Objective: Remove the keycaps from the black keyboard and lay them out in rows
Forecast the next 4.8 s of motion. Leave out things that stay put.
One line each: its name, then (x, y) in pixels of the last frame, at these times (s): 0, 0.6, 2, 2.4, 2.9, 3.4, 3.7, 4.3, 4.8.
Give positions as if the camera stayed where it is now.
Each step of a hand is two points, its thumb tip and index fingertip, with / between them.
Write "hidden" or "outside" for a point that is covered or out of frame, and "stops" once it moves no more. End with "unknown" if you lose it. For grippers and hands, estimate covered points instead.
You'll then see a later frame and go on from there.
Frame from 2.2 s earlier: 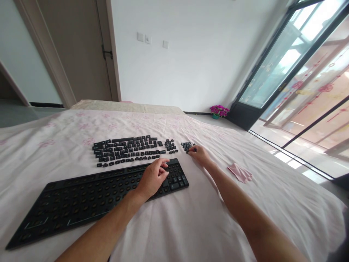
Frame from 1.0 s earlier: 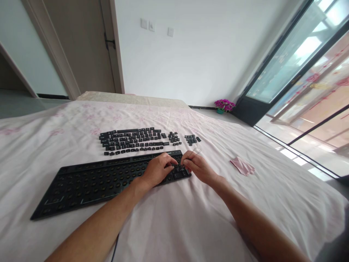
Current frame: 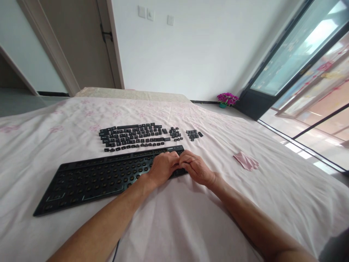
wire keycap puller: hidden (188, 159) hidden hidden hidden hidden (202, 142) (191, 158) (192, 159)
small black keycap: hidden (179, 157) (198, 140) (197, 140) (196, 140) (197, 140) hidden hidden hidden
left hand: (183, 165)/(180, 167) (178, 165)/(181, 157) (176, 160)/(177, 147) (176, 160)/(178, 148) (176, 160)/(178, 149) (176, 160)/(179, 149) (176, 163)/(181, 154) (178, 165)/(184, 161) (188, 163)/(185, 164)
right hand: (182, 163)/(181, 170) (185, 158)/(181, 164) (201, 140)/(201, 140) (199, 139)/(198, 139) (199, 139)/(198, 138) (204, 132)/(201, 138) (199, 138)/(194, 147) (186, 158)/(185, 164) (189, 157)/(187, 165)

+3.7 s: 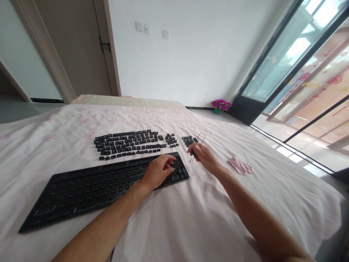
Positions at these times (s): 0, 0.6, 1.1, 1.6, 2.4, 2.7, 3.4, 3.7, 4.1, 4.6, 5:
wire keycap puller: (196, 148) (186, 164) (187, 165) (187, 166) hidden hidden hidden hidden (201, 146) (190, 161) (185, 166)
small black keycap: hidden hidden hidden hidden (176, 158) (192, 149) (196, 145) (196, 144) hidden hidden hidden
left hand: (172, 169)/(176, 161) (173, 172)/(179, 167) (183, 169)/(180, 170) (181, 170)/(179, 168) (174, 165)/(175, 155) (175, 165)/(176, 154) (174, 164)/(176, 155) (174, 164)/(176, 155) (170, 157)/(173, 151) (168, 171)/(173, 169) (170, 176)/(174, 171)
right hand: (194, 145)/(188, 153) (181, 164)/(180, 170) (184, 164)/(182, 172) (182, 164)/(179, 170) (178, 165)/(176, 165) (194, 149)/(194, 148) (197, 144)/(198, 144) (197, 144)/(198, 144) (200, 138)/(194, 146) (181, 161)/(183, 164) (178, 167)/(178, 170)

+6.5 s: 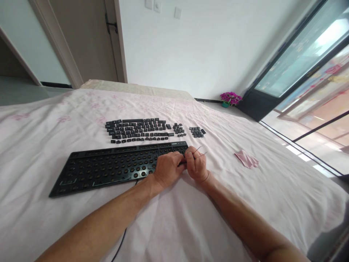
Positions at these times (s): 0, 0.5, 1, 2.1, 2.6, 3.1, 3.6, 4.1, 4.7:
wire keycap puller: (191, 155) (191, 159) (192, 156) (206, 136) (206, 145) (199, 153) hidden hidden (199, 160)
wide black keycap: hidden hidden (183, 153) (198, 139) stops
left hand: (184, 163)/(182, 165) (183, 164)/(184, 160) (180, 159)/(182, 147) (179, 158)/(184, 155) (179, 159)/(184, 156) (181, 161)/(186, 158) (187, 164)/(189, 161) (194, 160)/(189, 165) (193, 161)/(188, 163)
right hand: (187, 155)/(184, 161) (188, 154)/(183, 158) (185, 156)/(185, 155) (201, 138)/(202, 137) (202, 139)/(197, 149) (193, 155)/(193, 158) (190, 157)/(191, 160) (193, 156)/(194, 162) (193, 159)/(192, 165)

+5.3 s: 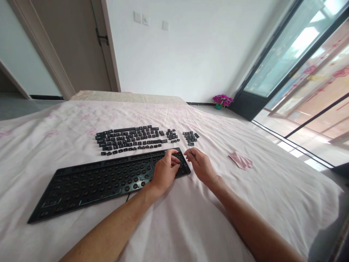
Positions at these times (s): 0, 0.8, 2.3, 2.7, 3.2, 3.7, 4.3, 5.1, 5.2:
wire keycap puller: (193, 155) (205, 143) (196, 157) hidden hidden hidden hidden (198, 159) (203, 156)
small black keycap: (185, 154) (196, 144) stops
left hand: (178, 165)/(178, 153) (175, 161)/(175, 150) (182, 169)/(184, 164) (184, 170)/(184, 167) (185, 169)/(182, 168) (184, 170)/(184, 167) (189, 164)/(185, 166) (184, 164)/(187, 158) (183, 161)/(186, 156)
right hand: (188, 154)/(185, 157) (197, 145)/(197, 144) (191, 157)/(191, 160) (187, 163)/(186, 166) (185, 167)/(182, 169) (186, 163)/(186, 166) (187, 162)/(185, 168) (193, 157)/(188, 160) (198, 153)/(192, 157)

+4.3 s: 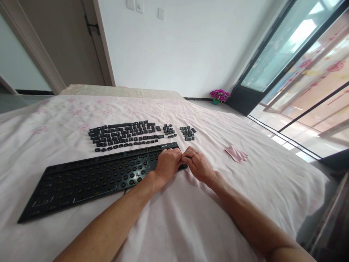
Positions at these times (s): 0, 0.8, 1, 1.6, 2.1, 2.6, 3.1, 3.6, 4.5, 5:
black keyboard: (110, 175) (113, 174) (112, 174) (111, 176) (111, 176) (111, 176) (111, 176) (111, 176) (107, 168) (114, 167)
wire keycap puller: hidden (195, 154) (199, 151) (198, 144) (199, 143) hidden hidden hidden (219, 143) (219, 143)
long black keycap: hidden (183, 155) (189, 155) (182, 150) (190, 143) (199, 138) stops
left hand: (186, 159)/(182, 161) (181, 159)/(184, 153) (180, 156)/(183, 151) (182, 154)/(182, 144) (181, 155)/(179, 138) (179, 155)/(182, 144) (177, 142)/(177, 134) (83, 139)/(84, 126) (56, 148)/(67, 136) (46, 149)/(63, 136)
right hand: (184, 157)/(182, 163) (190, 152)/(185, 155) (195, 148)/(188, 151) (196, 144)/(190, 143) (191, 141)/(191, 142) (200, 137)/(200, 137) (207, 136)/(207, 137) (220, 141)/(220, 136) (183, 145)/(182, 139) (184, 144)/(182, 141)

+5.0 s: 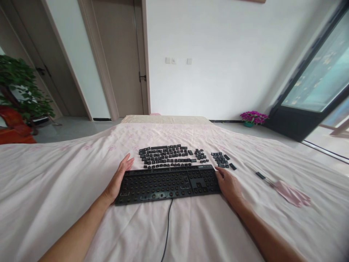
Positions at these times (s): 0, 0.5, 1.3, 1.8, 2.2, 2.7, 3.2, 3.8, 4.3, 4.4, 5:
black keyboard: (169, 183) (167, 184) (167, 184) (167, 181) (165, 180) (163, 182) (164, 179) (162, 176) (162, 176) (163, 176) (166, 179)
left hand: (124, 163)/(129, 155) (124, 162)/(130, 155) (119, 161)/(126, 155) (123, 162)/(128, 163) (128, 164)/(129, 164) (127, 163)/(128, 164) (129, 163)/(129, 165) (126, 162)/(128, 163) (126, 162)/(128, 162) (127, 162)/(128, 162) (130, 164)/(130, 163)

